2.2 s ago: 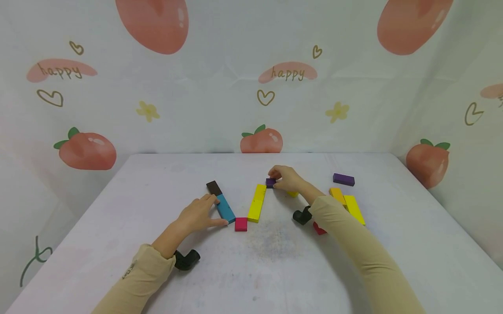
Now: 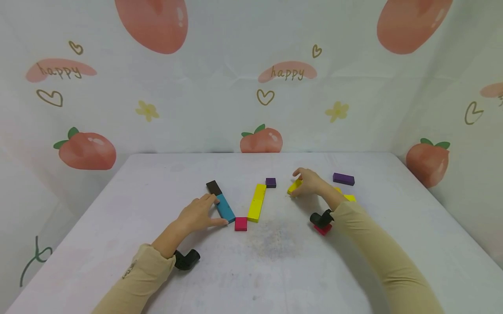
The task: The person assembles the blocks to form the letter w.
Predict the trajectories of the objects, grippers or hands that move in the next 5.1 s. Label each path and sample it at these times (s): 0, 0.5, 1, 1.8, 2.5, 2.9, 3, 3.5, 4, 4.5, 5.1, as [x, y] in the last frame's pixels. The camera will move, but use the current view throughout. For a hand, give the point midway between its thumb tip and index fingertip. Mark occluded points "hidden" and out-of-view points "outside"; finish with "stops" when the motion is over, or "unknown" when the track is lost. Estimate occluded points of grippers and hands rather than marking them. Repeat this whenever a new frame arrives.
short yellow block: [295, 187] [292, 186] [288, 188] [284, 192] stops
right hand: [291, 186] [288, 185] [284, 187] [280, 192] [280, 192] [280, 192] [280, 192] [280, 192] [281, 190] [300, 183] [332, 186]

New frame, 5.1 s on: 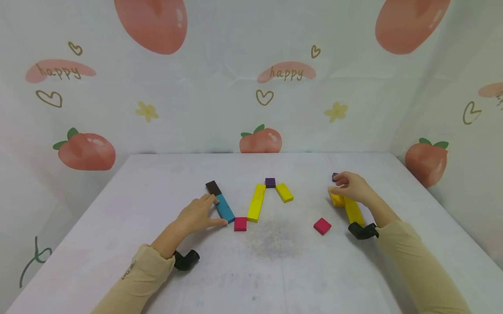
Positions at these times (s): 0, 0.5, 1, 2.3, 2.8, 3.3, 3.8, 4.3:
orange-yellow block: [336, 198] [336, 197] [335, 196] [321, 196] [312, 201] [302, 207] [297, 208] [296, 208]
right hand: [331, 186] [333, 192] [332, 194] [318, 193] [309, 197] [298, 204] [292, 206] [291, 205]

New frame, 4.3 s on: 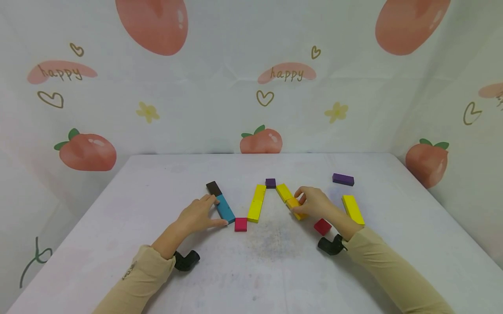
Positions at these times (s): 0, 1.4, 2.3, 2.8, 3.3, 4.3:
right hand: [292, 205] [290, 205] [301, 201] [314, 215] [316, 224] [315, 222]

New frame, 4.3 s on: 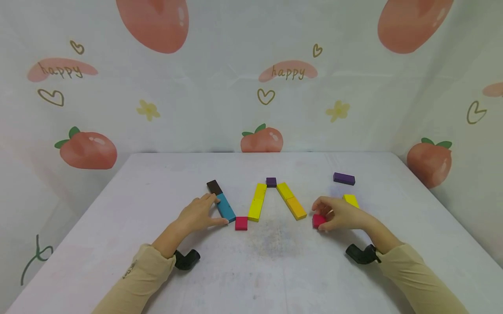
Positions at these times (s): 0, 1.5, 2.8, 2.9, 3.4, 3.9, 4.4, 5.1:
long yellow block: [352, 201] [352, 201] [354, 209] [354, 209] [351, 207] [343, 204] [334, 202] [327, 203]
right hand: [315, 222] [313, 217] [351, 210] [351, 211] [348, 208] [339, 204] [330, 203] [324, 204]

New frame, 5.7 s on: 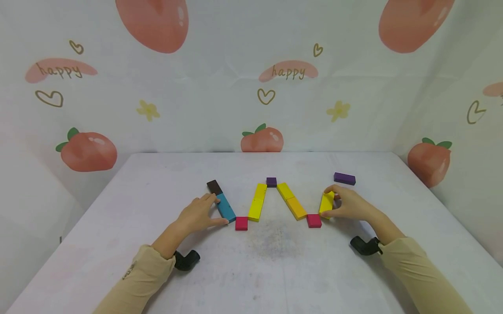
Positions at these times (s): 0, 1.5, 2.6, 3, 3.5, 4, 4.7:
right hand: [322, 205] [325, 206] [327, 204] [336, 192] [345, 179] stops

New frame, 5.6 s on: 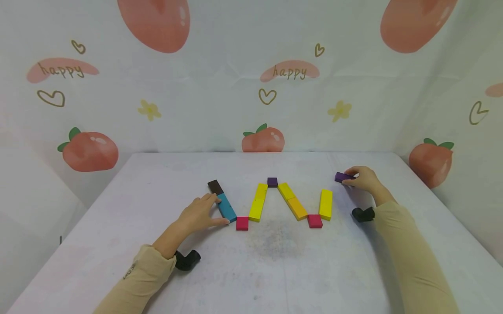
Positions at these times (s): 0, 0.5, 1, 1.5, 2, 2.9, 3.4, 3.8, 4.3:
long purple block: [345, 179] [344, 178] [341, 179] [335, 178] [331, 178] [329, 180] stops
right hand: [344, 178] [343, 178] [339, 179] [334, 178] [331, 178] stops

